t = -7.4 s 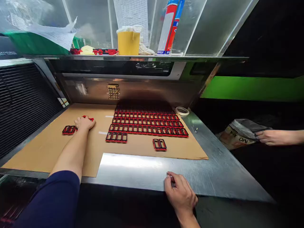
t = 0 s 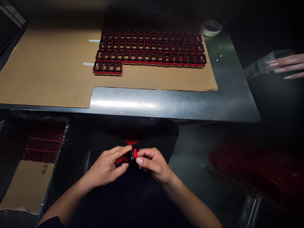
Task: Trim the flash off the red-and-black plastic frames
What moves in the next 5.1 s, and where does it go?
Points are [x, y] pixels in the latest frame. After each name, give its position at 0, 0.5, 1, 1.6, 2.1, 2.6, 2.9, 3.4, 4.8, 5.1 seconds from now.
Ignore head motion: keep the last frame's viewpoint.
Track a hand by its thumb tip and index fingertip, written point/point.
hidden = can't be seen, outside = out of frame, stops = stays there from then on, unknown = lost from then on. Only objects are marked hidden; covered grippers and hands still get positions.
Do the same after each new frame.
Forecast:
left hand: [127, 164]/[133, 147] [129, 163]/[126, 139] [129, 163]/[127, 141] [128, 162]/[128, 141] [128, 160]/[118, 155] [128, 167]/[116, 148] [131, 170]/[119, 149] [140, 182]/[128, 140] [134, 170]/[131, 142] [127, 167]/[137, 148]
right hand: [136, 159]/[134, 163] [130, 165]/[128, 164] [130, 164]/[127, 166] [135, 156]/[130, 148] [127, 163]/[126, 154] [135, 165]/[131, 156] [138, 163]/[133, 154] [139, 154]/[131, 152] [136, 160]/[136, 157] [133, 161]/[128, 160]

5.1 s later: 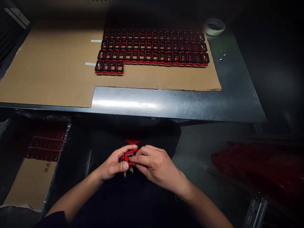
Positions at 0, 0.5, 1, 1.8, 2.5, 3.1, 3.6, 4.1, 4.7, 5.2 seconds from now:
red-and-black plastic frame: [131, 157] [128, 161] [130, 166] [130, 168] [130, 168] [131, 169] [129, 168] [131, 168] [128, 167] [129, 166]
red-and-black plastic frame: [123, 159] [119, 162] [121, 167] [121, 168] [120, 170] [121, 171] [120, 171] [121, 172] [119, 171] [120, 170]
left hand: [127, 166]/[138, 147] [135, 181]/[126, 144] [138, 178]/[129, 152] [138, 178]/[130, 153] [138, 179]/[129, 154] [137, 176]/[130, 155] [136, 178]/[127, 154] [134, 170]/[129, 155] [133, 170]/[126, 155] [133, 170]/[127, 153]
right hand: [134, 161]/[128, 160] [134, 160]/[130, 157] [132, 163]/[129, 164] [135, 165]/[129, 168] [136, 167]/[127, 167] [135, 166]/[130, 170] [136, 166]/[129, 172] [133, 163]/[130, 166] [132, 162]/[128, 167] [130, 161]/[129, 166]

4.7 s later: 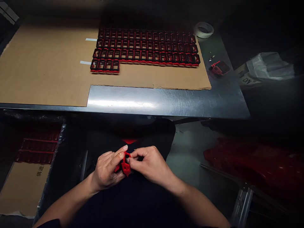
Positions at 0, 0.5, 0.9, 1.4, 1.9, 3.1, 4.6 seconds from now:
red-and-black plastic frame: [126, 164] [127, 163] [128, 164] [127, 161] [128, 162] [125, 157] [125, 155]
red-and-black plastic frame: [117, 168] [118, 168] [119, 167] [118, 165] [119, 164] [117, 160] [117, 158]
left hand: [130, 168]/[123, 152] [131, 167]/[124, 149] [133, 171]/[125, 149] [133, 172]/[125, 146] [135, 173]/[127, 146] [133, 177]/[123, 140] [133, 174]/[122, 141]
right hand: [130, 159]/[126, 164] [128, 158]/[127, 163] [132, 155]/[127, 156] [131, 160]/[127, 156] [131, 161]/[128, 162] [130, 162]/[125, 164] [130, 162]/[128, 155]

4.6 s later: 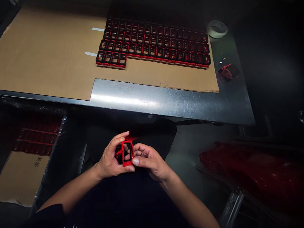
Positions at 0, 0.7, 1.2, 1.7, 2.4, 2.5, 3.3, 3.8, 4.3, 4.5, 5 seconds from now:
red-and-black plastic frame: [127, 153] [128, 151] [129, 148] [129, 144] [134, 141] [134, 141] [132, 146] [130, 147] [131, 147] [129, 146] [100, 162]
red-and-black plastic frame: [119, 155] [119, 153] [120, 151] [121, 147] [116, 147] [118, 147] [121, 149] [121, 150] [121, 149] [117, 150] [90, 161]
left hand: [134, 172]/[126, 138] [136, 168]/[127, 135] [133, 160]/[126, 133] [133, 153]/[125, 129] [111, 140]/[122, 128] [114, 140]/[122, 129] [133, 158]/[129, 130] [132, 158]/[128, 131] [131, 160]/[129, 131] [128, 159]/[128, 134] [93, 170]/[98, 155]
right hand: [132, 161]/[130, 153] [134, 154]/[128, 154] [134, 152]/[129, 149] [135, 150]/[132, 144] [139, 145]/[137, 139] [140, 144]/[136, 139] [138, 148]/[131, 147] [135, 151]/[130, 146] [133, 151]/[130, 147] [132, 152]/[133, 146] [106, 167]/[98, 158]

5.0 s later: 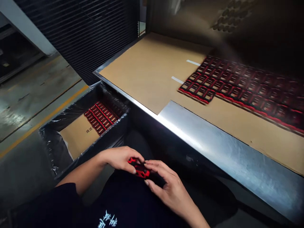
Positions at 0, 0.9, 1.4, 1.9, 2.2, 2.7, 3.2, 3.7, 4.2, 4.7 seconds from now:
red-and-black plastic frame: [143, 172] [97, 142] [94, 141] hidden hidden hidden hidden hidden hidden hidden
red-and-black plastic frame: [133, 163] [97, 140] [86, 133] [172, 164] [186, 182] [182, 186] [185, 188] [186, 189] [183, 189] [182, 189]
left hand: [133, 172]/[142, 163] [99, 142]/[98, 141] [94, 129]/[95, 130] [174, 157]/[175, 151] [186, 177]/[191, 168] [177, 195]/[189, 170] [173, 195]/[194, 174] [171, 183]/[189, 170] [177, 201]/[193, 172] [176, 198]/[191, 173]
right hand: [148, 182]/[144, 168] [156, 156]/[158, 157] [151, 152]/[153, 154] [163, 171]/[166, 169] [176, 190]/[180, 193] [173, 192]/[177, 201] [204, 208]/[184, 195] [189, 208]/[181, 202] [178, 201]/[175, 197] [195, 199]/[189, 189]

